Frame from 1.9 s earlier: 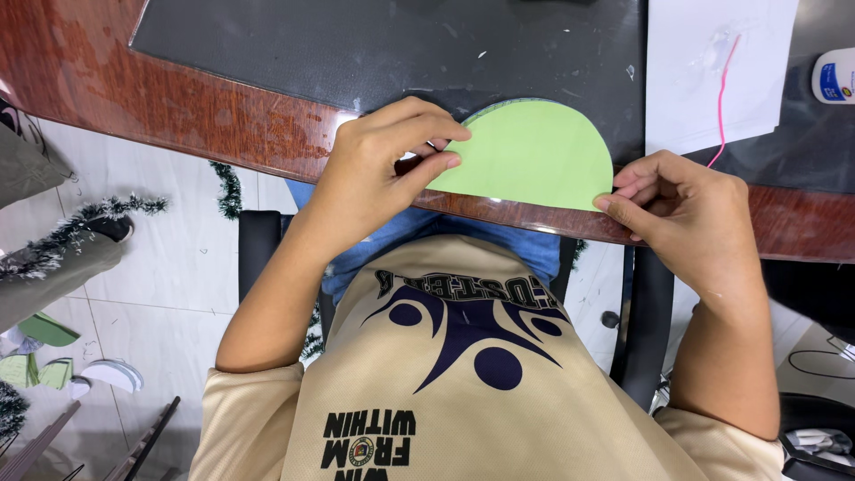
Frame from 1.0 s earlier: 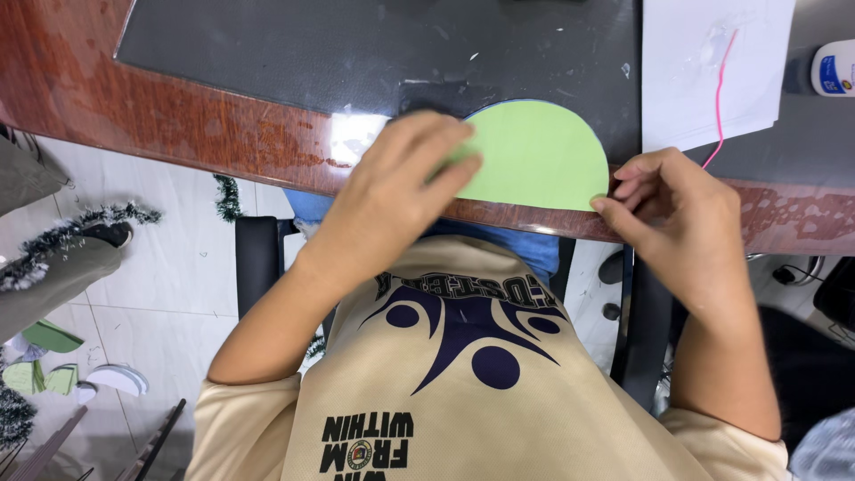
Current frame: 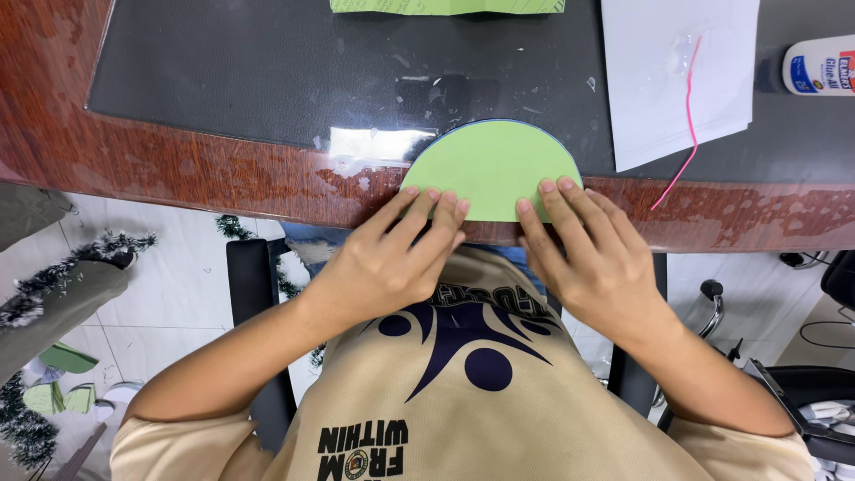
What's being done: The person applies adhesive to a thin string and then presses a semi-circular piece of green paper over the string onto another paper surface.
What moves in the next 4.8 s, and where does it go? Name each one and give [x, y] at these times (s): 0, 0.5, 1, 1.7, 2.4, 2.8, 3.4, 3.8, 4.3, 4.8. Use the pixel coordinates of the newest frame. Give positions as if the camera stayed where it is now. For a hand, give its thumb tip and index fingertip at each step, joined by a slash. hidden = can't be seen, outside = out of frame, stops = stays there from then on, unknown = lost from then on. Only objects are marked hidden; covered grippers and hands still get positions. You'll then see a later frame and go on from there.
left hand: [460, 238]/[461, 196] [447, 277]/[432, 210] [439, 260]/[416, 211] [439, 250]/[432, 201] [448, 243]/[428, 193] [449, 244]/[427, 188] [444, 219]/[433, 172] [440, 234]/[433, 209] [462, 267]/[458, 194] [483, 252]/[459, 164]
right hand: [525, 233]/[522, 198] [538, 261]/[548, 208] [526, 237]/[554, 204] [466, 245]/[435, 195] [456, 239]/[438, 180] [445, 235]/[439, 165] [463, 242]/[451, 182] [478, 259]/[461, 215] [471, 256]/[474, 200] [468, 227]/[474, 162]

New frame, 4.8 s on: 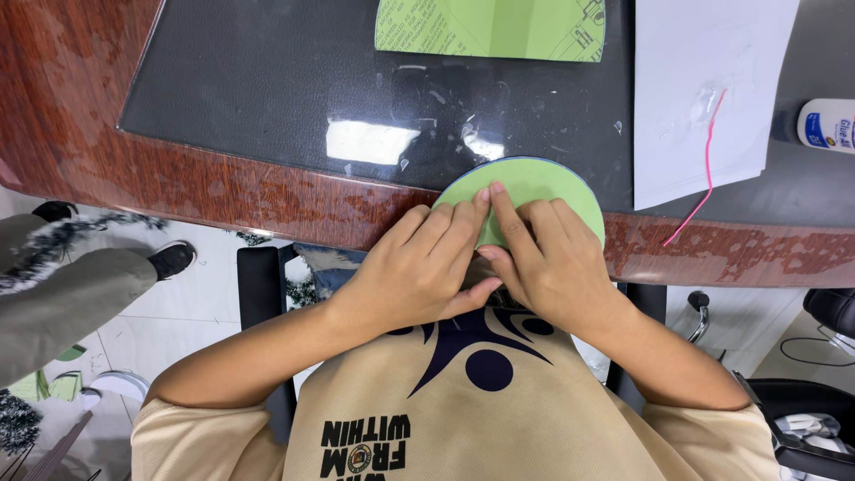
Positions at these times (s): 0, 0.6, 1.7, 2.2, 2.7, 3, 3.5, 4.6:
green semicircular paper stack: [517, 208] [517, 213] [515, 200] [516, 201] [512, 204] [512, 201] [508, 199] [502, 193]
left hand: [498, 277]/[480, 192] [497, 265]/[487, 180] [468, 246]/[509, 209] [473, 246]/[511, 198] [476, 246]/[519, 172] [478, 246]/[521, 160] [473, 244]/[515, 155] [501, 257]/[527, 221]
right hand: [483, 250]/[493, 189] [498, 238]/[503, 174] [505, 269]/[514, 224] [504, 265]/[518, 211] [504, 261]/[516, 204] [498, 246]/[521, 187] [496, 263]/[507, 205] [520, 286]/[524, 235]

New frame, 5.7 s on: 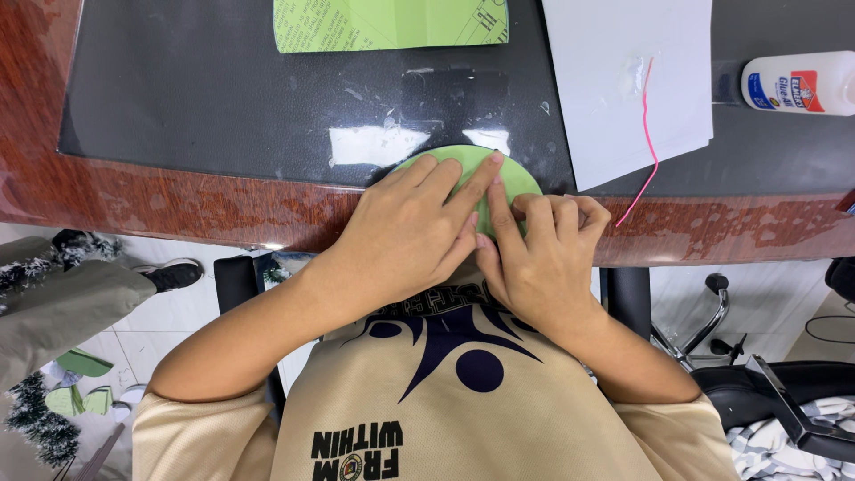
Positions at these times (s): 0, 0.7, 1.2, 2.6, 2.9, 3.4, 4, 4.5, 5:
green semicircular paper stack: [460, 195] [450, 183] [441, 185] [449, 185] [456, 186] [459, 182] [464, 182] [459, 190] [458, 190]
left hand: [473, 219]/[497, 153] [449, 228]/[491, 210] [482, 234]/[512, 179] [477, 244]/[502, 192] [425, 243]/[426, 209] [377, 238]/[378, 221] [445, 256]/[453, 231] [480, 223]/[526, 177] [494, 221]/[500, 140]
right hand: [481, 235]/[494, 183] [501, 262]/[504, 224] [517, 235]/[521, 217] [535, 240]/[528, 219] [532, 233]/[527, 220] [542, 245]/[519, 214] [508, 268]/[520, 221] [495, 260]/[520, 209] [506, 227]/[525, 184]

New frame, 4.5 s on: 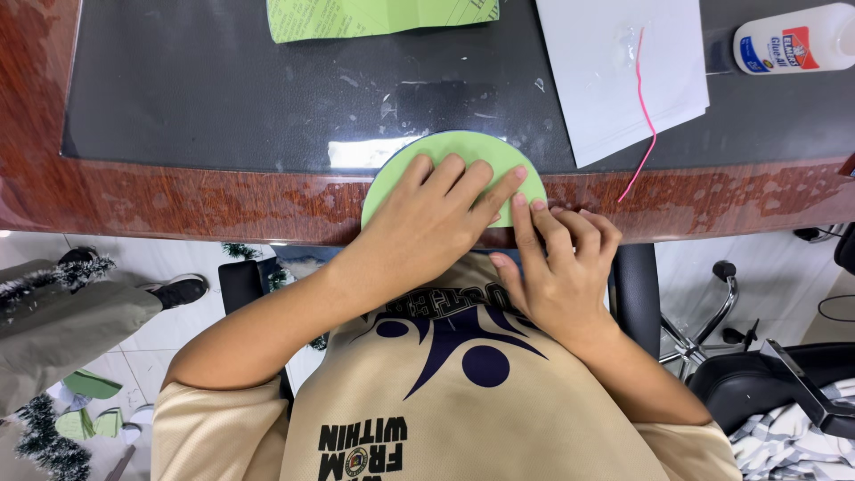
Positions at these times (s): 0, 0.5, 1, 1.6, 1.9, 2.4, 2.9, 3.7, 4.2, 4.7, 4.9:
green semicircular paper stack: [456, 183] [455, 182] [453, 172] [459, 174] [455, 173] [459, 172] [456, 176] [432, 166] [410, 180] [324, 167] [308, 156]
left hand: [478, 214]/[521, 166] [492, 212]/[493, 129] [459, 218]/[461, 126] [379, 235]/[392, 204] [368, 252]/[390, 201] [481, 233]/[468, 147] [467, 253]/[401, 157] [456, 233]/[463, 107] [421, 220]/[434, 132] [328, 223]/[327, 129] [324, 203]/[322, 126]
right hand: [495, 252]/[517, 200] [504, 218]/[521, 174] [508, 205]/[484, 167] [515, 224]/[501, 185] [495, 254]/[494, 181] [452, 252]/[481, 160] [476, 262]/[523, 174] [480, 217]/[501, 153] [461, 222]/[473, 170] [386, 207]/[388, 163] [374, 198]/[372, 153]

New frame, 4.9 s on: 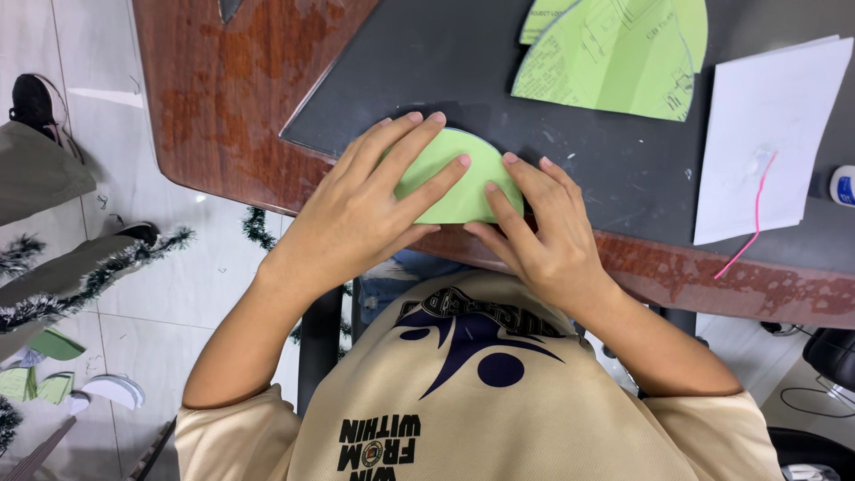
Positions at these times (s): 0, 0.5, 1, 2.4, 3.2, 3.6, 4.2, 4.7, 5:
green semicircular paper stack: [434, 179] [406, 160] [404, 156] [579, 221] [594, 239] stops
thin pink string: [756, 215] [756, 215] [756, 215] [756, 215] [765, 222] [772, 223] [777, 232] [768, 227] [765, 226]
left hand: [427, 222]/[468, 159] [434, 226]/[448, 145] [435, 238]/[445, 142] [570, 254]/[584, 197] [678, 295]/[683, 222] [674, 299]/[681, 234] [663, 295]/[668, 232] [654, 290]/[665, 229] [651, 289]/[663, 226]
right hand: [471, 225]/[490, 187] [463, 213]/[461, 172] [462, 222]/[460, 167] [586, 258]/[586, 231] [709, 226]/[729, 240] [713, 227]/[732, 236] [721, 237]/[734, 243] [704, 238]/[712, 233] [706, 235]/[713, 231]

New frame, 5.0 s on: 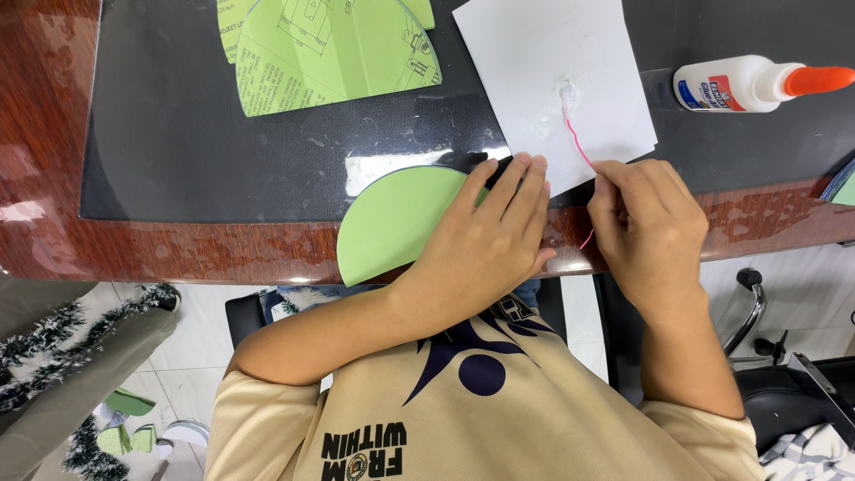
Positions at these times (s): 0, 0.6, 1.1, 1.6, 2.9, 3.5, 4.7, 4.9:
green semicircular paper stack: [421, 222] [421, 222] [433, 204] [433, 198] [427, 193] hidden [431, 190] [431, 190]
thin pink string: [588, 160] [594, 169] [552, 228] [522, 241] [467, 207] [462, 205] [467, 216] [468, 218]
left hand: [548, 254]/[536, 181] [520, 291]/[533, 249] [479, 252]/[465, 183] [464, 266]/[454, 208] [447, 238]/[442, 178] unknown
right hand: [601, 176]/[602, 170] [611, 177]/[608, 173] [579, 232]/[575, 223] [557, 243]/[551, 233] [509, 209]/[499, 199] [506, 208]/[495, 197] [509, 226]/[500, 214] [512, 232]/[501, 221]

